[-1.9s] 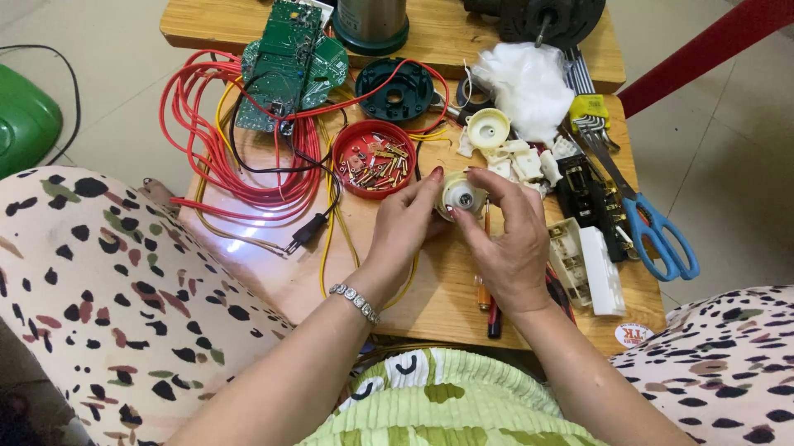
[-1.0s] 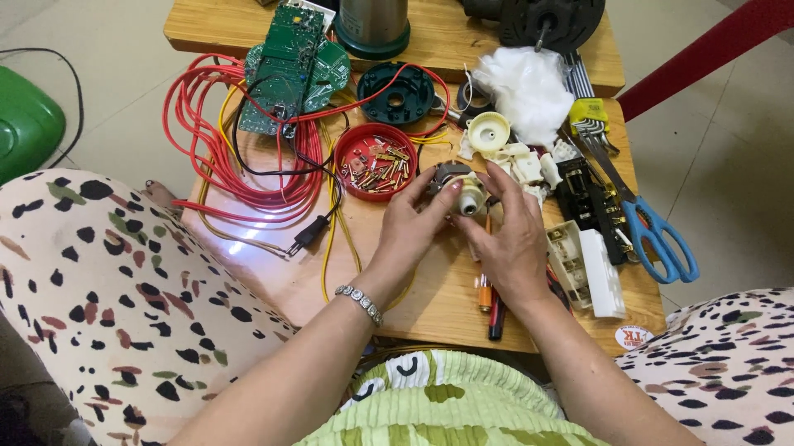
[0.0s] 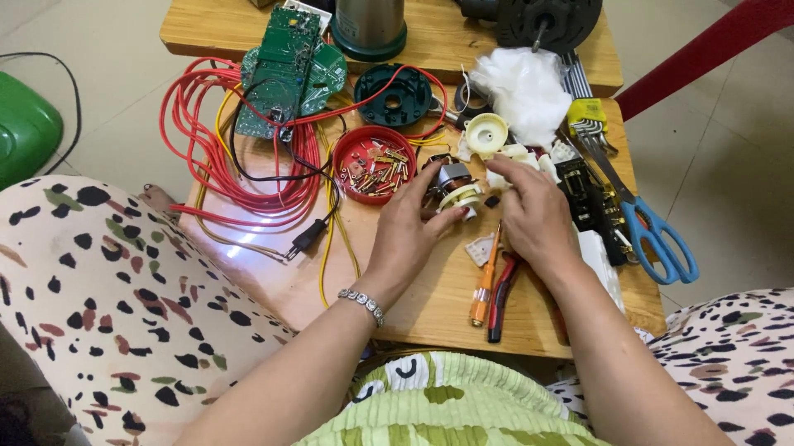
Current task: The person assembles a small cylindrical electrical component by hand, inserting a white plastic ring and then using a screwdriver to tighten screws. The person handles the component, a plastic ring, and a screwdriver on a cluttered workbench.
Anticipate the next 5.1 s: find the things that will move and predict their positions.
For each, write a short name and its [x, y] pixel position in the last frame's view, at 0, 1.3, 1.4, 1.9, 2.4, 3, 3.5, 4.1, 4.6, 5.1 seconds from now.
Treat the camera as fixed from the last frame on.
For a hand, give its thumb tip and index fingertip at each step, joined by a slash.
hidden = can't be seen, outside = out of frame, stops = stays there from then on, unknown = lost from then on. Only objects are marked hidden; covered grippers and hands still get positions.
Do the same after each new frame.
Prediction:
small electric motor with cream flange: [454, 178] [453, 175] [454, 176] [454, 176] [454, 177] [456, 174] [454, 172] [450, 192] [449, 200] [447, 202]
cream plastic ring cover: [486, 133] [504, 202] [488, 237] [474, 215] [476, 207] [474, 200] [470, 199] [469, 184] stops
left hand: [466, 213]/[439, 160] [460, 203]/[434, 157] [460, 204]/[435, 158] [461, 208]/[436, 163] [474, 209]/[436, 160] [470, 226]/[438, 157] [456, 227]/[436, 152] [460, 221]/[445, 172] [475, 227]/[456, 165] [465, 229]/[458, 167]
right hand: [515, 191]/[487, 163] [507, 220]/[510, 206] [498, 247]/[488, 232] [484, 233]/[486, 189] [492, 219]/[502, 167] [489, 218]/[491, 175] [480, 217]/[481, 175] [493, 187]/[486, 171] [457, 202]/[483, 159] [453, 206]/[491, 153]

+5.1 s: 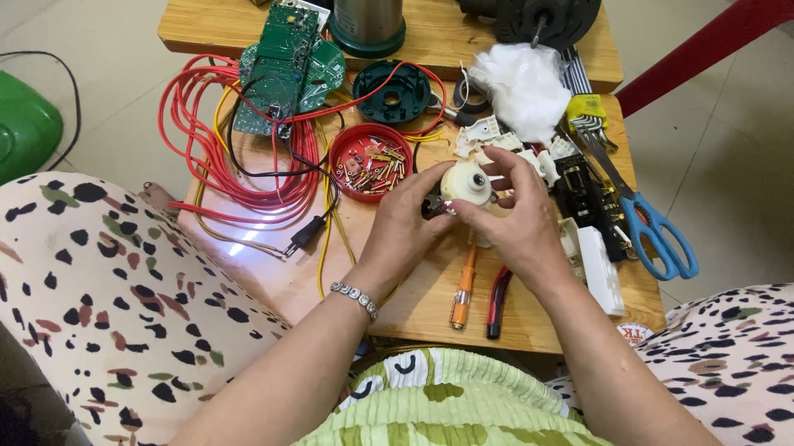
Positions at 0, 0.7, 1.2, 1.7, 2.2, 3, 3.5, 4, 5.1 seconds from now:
small electric motor with cream flange: [444, 198] [441, 198] [440, 198] [441, 200] [442, 199] [440, 199] [441, 199] [446, 197] [452, 175]
left hand: [462, 225]/[455, 163] [463, 225]/[456, 161] [465, 228]/[459, 162] [464, 228]/[458, 165] [462, 231]/[461, 163] [461, 230]/[459, 164] [462, 229]/[458, 163] [452, 223]/[456, 163] [452, 198]/[460, 169]
right hand: [450, 202]/[488, 149] [454, 206]/[494, 143] [454, 213]/[489, 146] [453, 222]/[488, 147] [457, 221]/[489, 143] [458, 216]/[472, 160] [453, 222]/[473, 158] [456, 223]/[475, 165] [451, 225]/[469, 170]

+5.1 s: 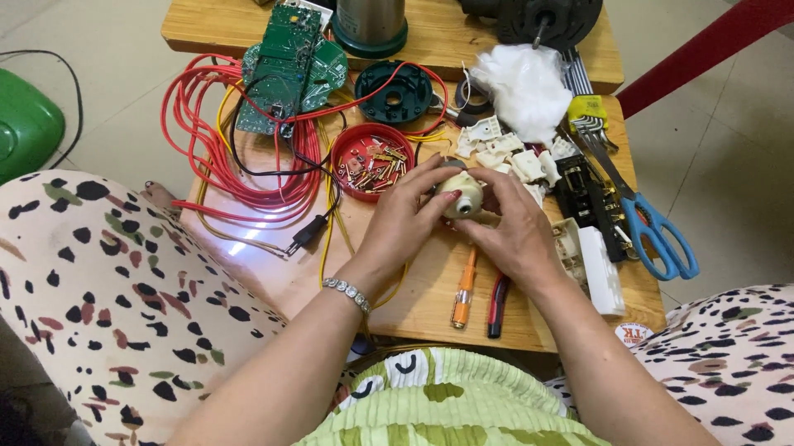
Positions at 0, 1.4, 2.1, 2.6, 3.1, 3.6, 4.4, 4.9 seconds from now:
small electric motor with cream flange: [453, 175] [454, 168] [447, 171] [447, 172] [447, 172] [411, 192] [423, 192] [415, 176]
cream plastic ring cover: [462, 197] [462, 196] [454, 199] [454, 201] [452, 202] [413, 212] [431, 251] [431, 251]
round red dish of screws and brass parts: [372, 161] [372, 161] [373, 160] [384, 172] [377, 170] [405, 136] [494, 180] [483, 178]
left hand: [453, 198]/[461, 169] [455, 205]/[455, 177] [379, 175]/[360, 142] [353, 176]/[357, 150] [343, 178]/[337, 155] [365, 158]/[359, 118] [450, 230]/[442, 176] [429, 209]/[418, 157]
right hand: [452, 225]/[470, 170] [483, 211]/[478, 177] [472, 208]/[475, 184] [470, 208]/[474, 183] [472, 213]/[468, 177] [438, 218]/[430, 190] [528, 180]/[537, 167] [517, 180]/[519, 156]

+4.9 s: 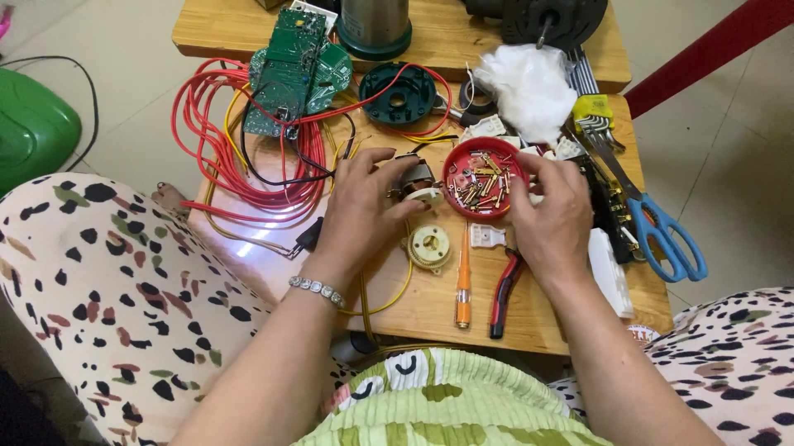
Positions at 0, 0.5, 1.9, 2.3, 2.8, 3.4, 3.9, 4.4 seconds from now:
cream gear carrier with shaft: [429, 244] [429, 244] [439, 205] [435, 214] [420, 206] [420, 201] stops
left hand: [429, 209]/[417, 159] [420, 197]/[429, 163] [419, 189]/[427, 167] [416, 189]/[427, 167] [401, 174]/[415, 154] [391, 192]/[420, 167] [411, 217]/[426, 166] [405, 211]/[421, 163]
right hand: [517, 180]/[519, 156] [430, 281]/[436, 216] [463, 198]/[453, 196] [435, 234]/[441, 205] [421, 221]/[441, 192] [425, 209]/[446, 192] [425, 203]/[443, 196] [418, 214]/[445, 196]

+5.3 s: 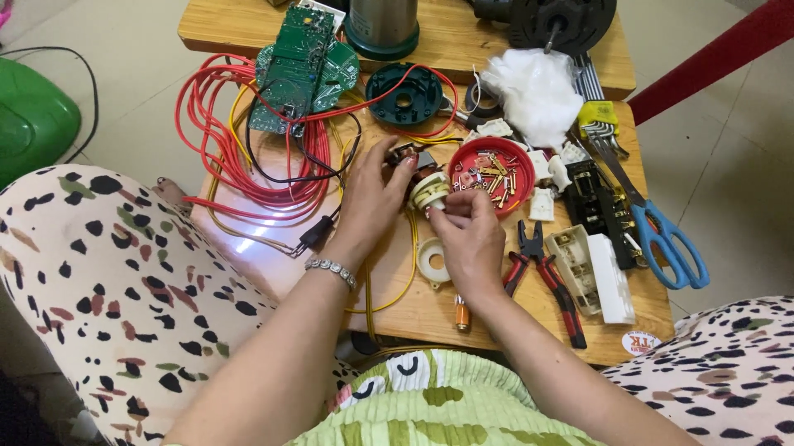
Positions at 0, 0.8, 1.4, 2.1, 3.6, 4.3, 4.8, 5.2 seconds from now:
cream plastic ring cover: [435, 260] [435, 260] [435, 260] [435, 260] [454, 234] [454, 201] [446, 197] [446, 206]
left hand: [413, 158]/[397, 135] [407, 165]/[398, 143] [403, 163]/[397, 140] [431, 213]/[402, 137] [437, 214]/[406, 137] [430, 211]/[408, 136] [436, 209]/[406, 136] [438, 210]/[406, 136]
right hand: [432, 213]/[450, 200] [438, 205]/[449, 195] [434, 208]/[442, 200] [439, 200]/[439, 216] [463, 228]/[470, 221] [468, 217]/[461, 201] [482, 196]/[460, 197] [476, 204]/[456, 207]

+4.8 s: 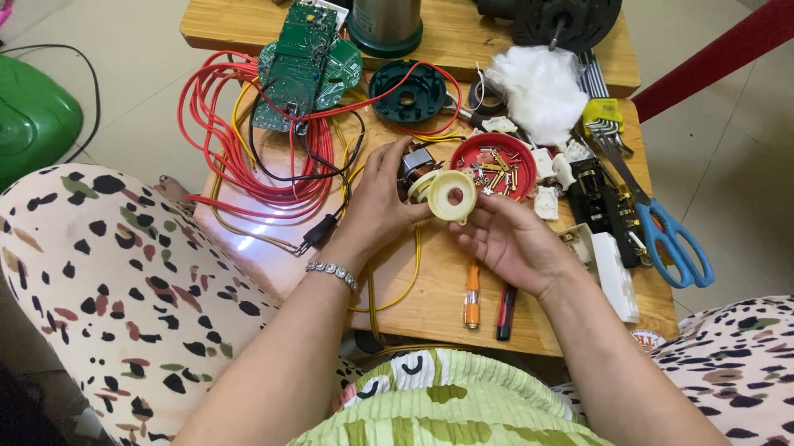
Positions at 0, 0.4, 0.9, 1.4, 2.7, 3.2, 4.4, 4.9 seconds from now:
cream plastic ring cover: [452, 196] [451, 204] [447, 222] [473, 214] [471, 245] [458, 199] [439, 196] [434, 190]
left hand: [439, 207]/[409, 134] [442, 208]/[410, 134] [439, 209]/[410, 132] [438, 210]/[411, 132] [449, 212]/[410, 134] [444, 209]/[409, 132] [429, 183]/[402, 131] [416, 170]/[404, 133]
right hand: [486, 194]/[464, 195] [480, 203]/[460, 205] [481, 199]/[447, 200] [500, 181]/[460, 193] [463, 263]/[461, 216] [441, 208]/[469, 184] [426, 209]/[454, 184] [421, 201]/[454, 186]

